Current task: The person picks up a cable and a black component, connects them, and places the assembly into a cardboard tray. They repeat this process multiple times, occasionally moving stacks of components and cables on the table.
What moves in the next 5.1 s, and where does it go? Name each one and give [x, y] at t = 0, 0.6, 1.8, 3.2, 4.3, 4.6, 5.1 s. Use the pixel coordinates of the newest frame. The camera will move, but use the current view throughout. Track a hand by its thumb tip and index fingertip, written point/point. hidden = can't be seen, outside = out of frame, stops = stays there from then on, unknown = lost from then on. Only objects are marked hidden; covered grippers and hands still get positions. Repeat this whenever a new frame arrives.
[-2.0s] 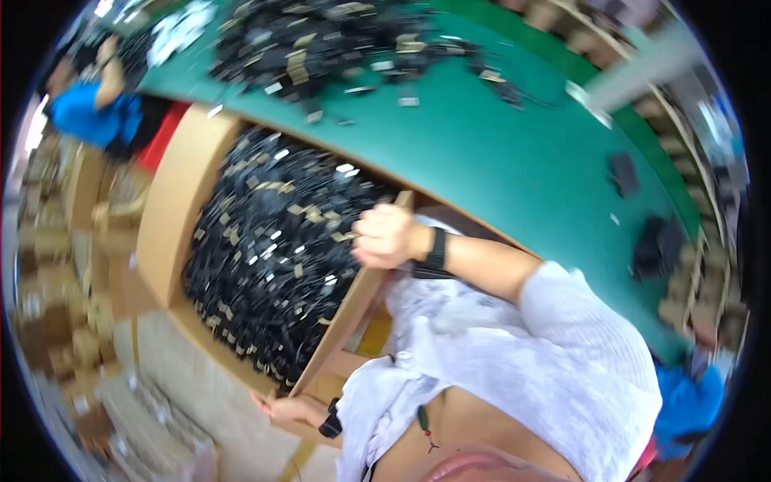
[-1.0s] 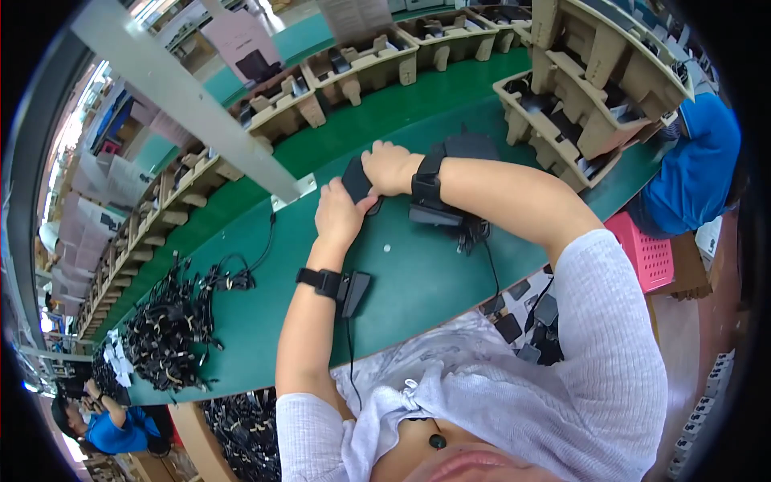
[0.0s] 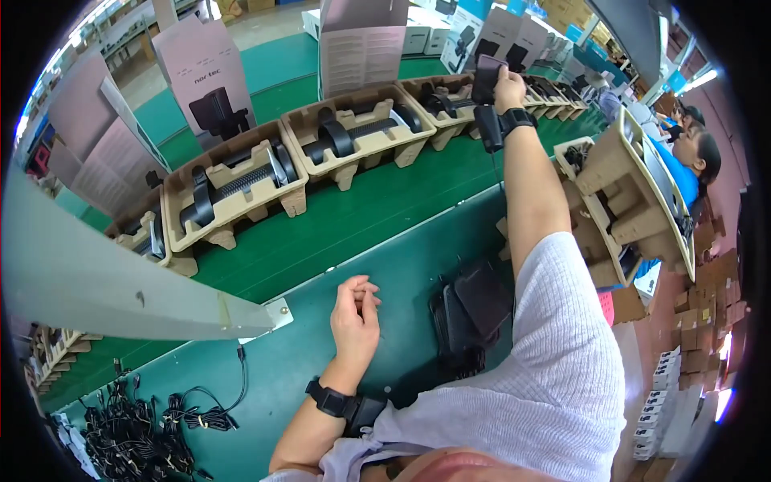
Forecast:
flat black plastic pad: [487, 80] [455, 90] [508, 236] [508, 236] [508, 236] hidden hidden
flat black plastic pad: [482, 296] [482, 296] [353, 217] hidden [400, 91] stops
bundled black USB cable: [210, 418] [210, 418] [210, 418] [223, 414] [385, 264] [473, 65] [450, 65]
left hand: [367, 293]/[363, 279] [358, 294]/[359, 284] [363, 301]/[351, 268] [221, 428]/[206, 420] [332, 341]/[323, 296] [313, 310]/[304, 288] [302, 326]/[292, 306]
right hand: [500, 63]/[499, 71] [459, 86]/[472, 74] [359, 221]/[349, 195] [265, 405]/[217, 388] [392, 299]/[388, 252] [473, 58]/[476, 57] [441, 65]/[451, 60]

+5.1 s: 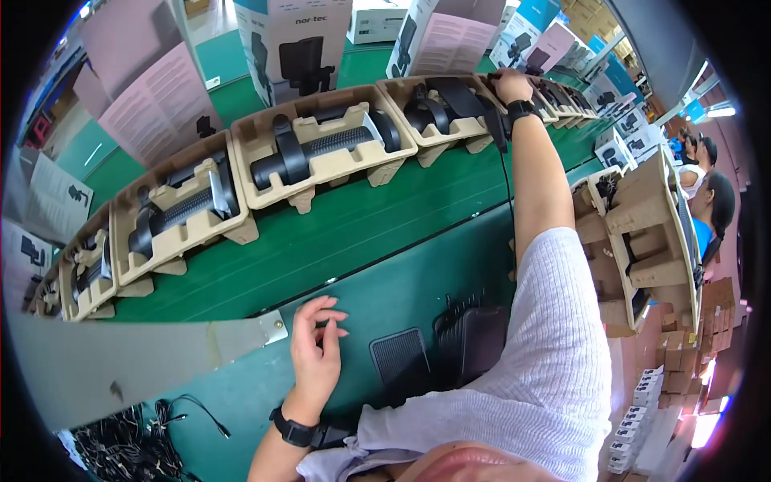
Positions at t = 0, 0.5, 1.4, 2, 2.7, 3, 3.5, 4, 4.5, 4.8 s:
flat black plastic pad: [457, 96] [457, 96] [472, 91] [448, 91] [470, 114] [506, 161] [506, 161] hidden hidden hidden
bundled black USB cable: [161, 416] [161, 416] [161, 416] [152, 411] [259, 437] [302, 379] [320, 400] [444, 69] [408, 68] hidden
left hand: [334, 322]/[327, 300] [317, 332]/[319, 317] [190, 435]/[179, 419] [165, 428]/[144, 418] [258, 441]/[239, 447] [380, 427]/[386, 422] [340, 378]/[339, 366] [280, 332]/[269, 315] [268, 345]/[255, 326] [268, 342]/[257, 325]
right hand: [489, 78]/[498, 75] [480, 82]/[486, 80] [484, 88]/[477, 85] [468, 89]/[461, 79] [270, 452]/[227, 406] [311, 435]/[290, 408] [345, 417]/[305, 389] [434, 61]/[450, 60] [392, 74]/[405, 68] [411, 74]/[418, 77]

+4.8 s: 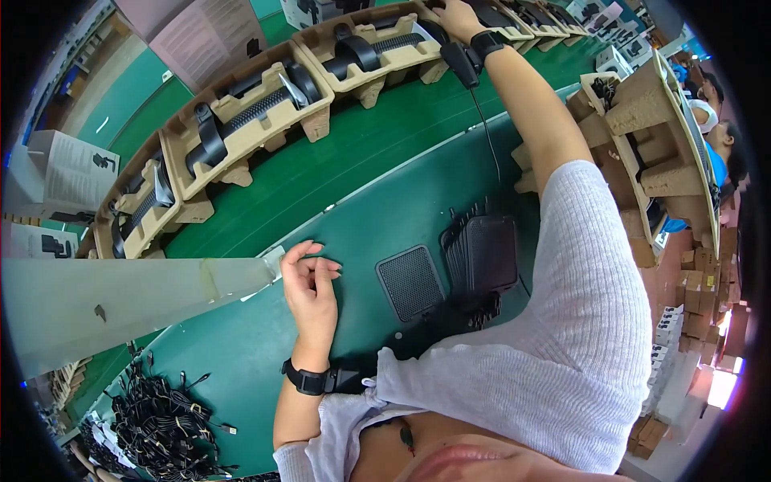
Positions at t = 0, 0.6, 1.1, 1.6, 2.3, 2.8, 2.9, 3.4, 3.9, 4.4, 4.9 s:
flat black plastic pad: [411, 284] [411, 284] [411, 284] [383, 317] [344, 65] [391, 10] [401, 10] [404, 11] [405, 21] stops
bundled black USB cable: hidden hidden hidden hidden hidden hidden hidden [183, 420] [178, 413] [239, 431] [299, 377]
left hand: [322, 260]/[309, 244] [314, 270]/[311, 258] [297, 259]/[297, 249] [332, 314]/[320, 295] [283, 337]/[281, 326] [162, 434]/[152, 429] [156, 438]/[147, 434] [145, 443]/[144, 439] [191, 415]/[172, 413] [241, 454]/[229, 443] [310, 384]/[285, 378]
right hand: [429, 5]/[435, 8] [430, 6]/[435, 9] [393, 64]/[404, 48] [358, 319]/[351, 251] [365, 55]/[367, 27] [395, 2]/outside [401, 2]/outside [426, 5]/outside [421, 48]/[413, 33] [258, 394]/[230, 397] [277, 350]/[240, 347]

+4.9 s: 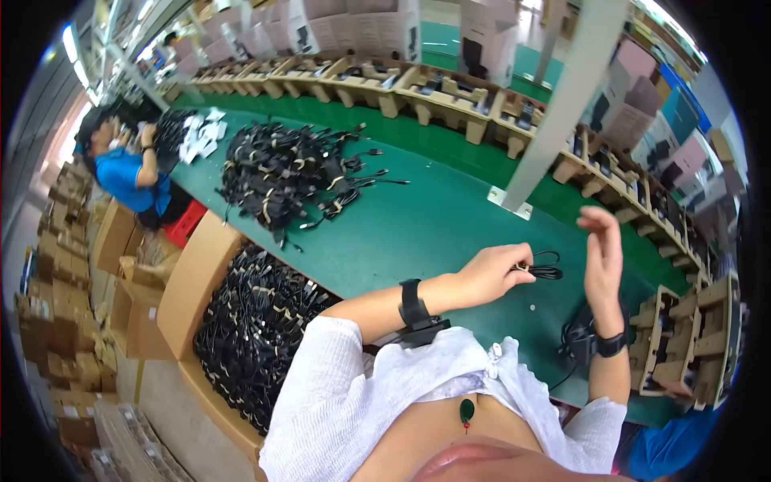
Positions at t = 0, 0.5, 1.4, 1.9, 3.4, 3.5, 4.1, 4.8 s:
flat black plastic pad: hidden [602, 316] [602, 316] [602, 316] [586, 303] [586, 300] [643, 154] [647, 184]
bundled black USB cable: [537, 270] [618, 212] [649, 181] [649, 178] hidden hidden hidden hidden
left hand: [529, 282]/[527, 261] [531, 236]/[539, 208] [499, 240]/[507, 226] [493, 237]/[502, 227] [475, 218]/[482, 213] [471, 217]/[479, 212] [276, 145]/[264, 131] [214, 158]/[207, 152]
right hand: [584, 236]/[584, 213] [616, 224]/[622, 212] [650, 178]/[655, 182] [646, 180]/[647, 180] [603, 296]/[586, 263] [603, 296]/[588, 264] [651, 177]/[652, 174] [653, 196]/[657, 197]

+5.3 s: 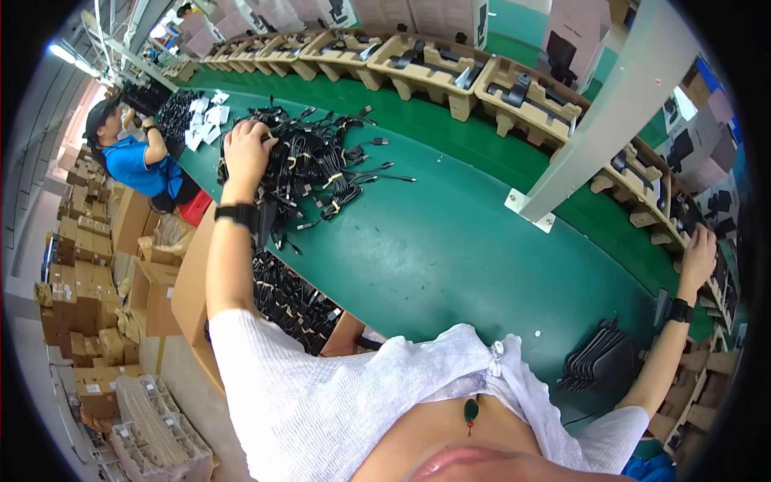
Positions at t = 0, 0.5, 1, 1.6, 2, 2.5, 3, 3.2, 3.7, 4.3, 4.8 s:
flat black plastic pad: hidden hidden hidden hidden hidden hidden hidden hidden [588, 327] [528, 242] [542, 200]
stack of black plastic pads: [600, 358] [600, 358] [600, 358] [600, 358] [600, 358] [600, 358] [600, 358] [600, 358] [600, 358] [505, 258] [502, 256]
bundled black USB cable: [255, 130] [450, 242] [538, 247] [664, 235] [687, 196] [671, 183] hidden hidden hidden hidden hidden
left hand: [270, 141]/[263, 132] [467, 242]/[472, 229] [527, 250]/[535, 251] [510, 242]/[515, 230] [493, 242]/[502, 236] unknown
right hand: [695, 229]/[698, 222] [497, 268]/[489, 221] [531, 270]/[544, 261] [659, 238]/[663, 231] [688, 195]/[690, 201] [670, 179]/[672, 188] [661, 172]/[668, 176] [664, 189]/[667, 185] [592, 345]/[608, 333] [518, 267]/[537, 268] [502, 274]/[523, 242]

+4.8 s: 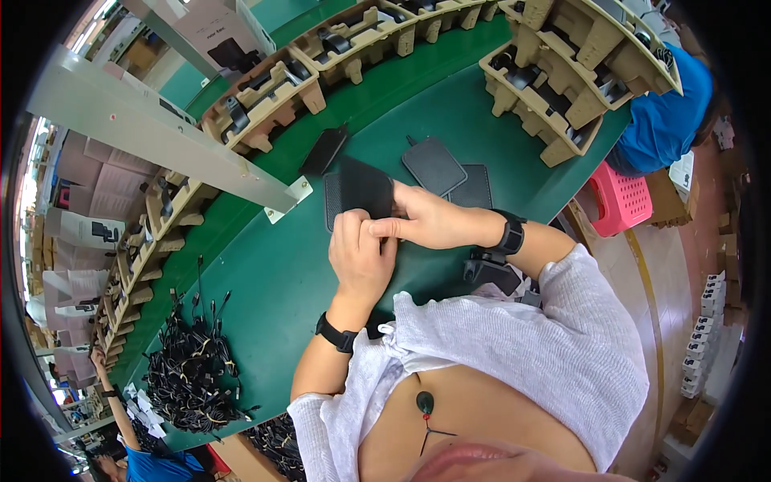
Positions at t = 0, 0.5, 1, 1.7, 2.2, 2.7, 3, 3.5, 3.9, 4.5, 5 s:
flat black plastic pad: [359, 193] outside [356, 21] [366, 12] [366, 12] [366, 12] [366, 12] [366, 12] [366, 12] [366, 12] hidden
flat black plastic pad: [323, 153] [324, 141] [327, 155] [342, 204] [273, 43] [294, 58] stops
bundled black USB cable: hidden hidden hidden hidden hidden [197, 351] [202, 346] [218, 341] [273, 292] [315, 164] [344, 11]
left hand: [387, 228]/[377, 226] [322, 157]/[303, 142] [328, 172]/[302, 158] [319, 217]/[322, 198] [224, 315]/[202, 305] [196, 358]/[191, 358] [214, 348]/[206, 359] [218, 355]/[215, 351] [268, 315]/[268, 306] [309, 240]/[276, 222] [282, 267]/[273, 256]
right hand: [373, 227]/[356, 189] outside [362, 15]/[371, 4] [339, 213]/[329, 191] [274, 37]/[283, 21] [295, 50]/[300, 34] [305, 41]/[308, 32] [263, 265]/[200, 252] [285, 269]/[261, 277] [309, 170]/[303, 148] [341, 12]/[346, 3]

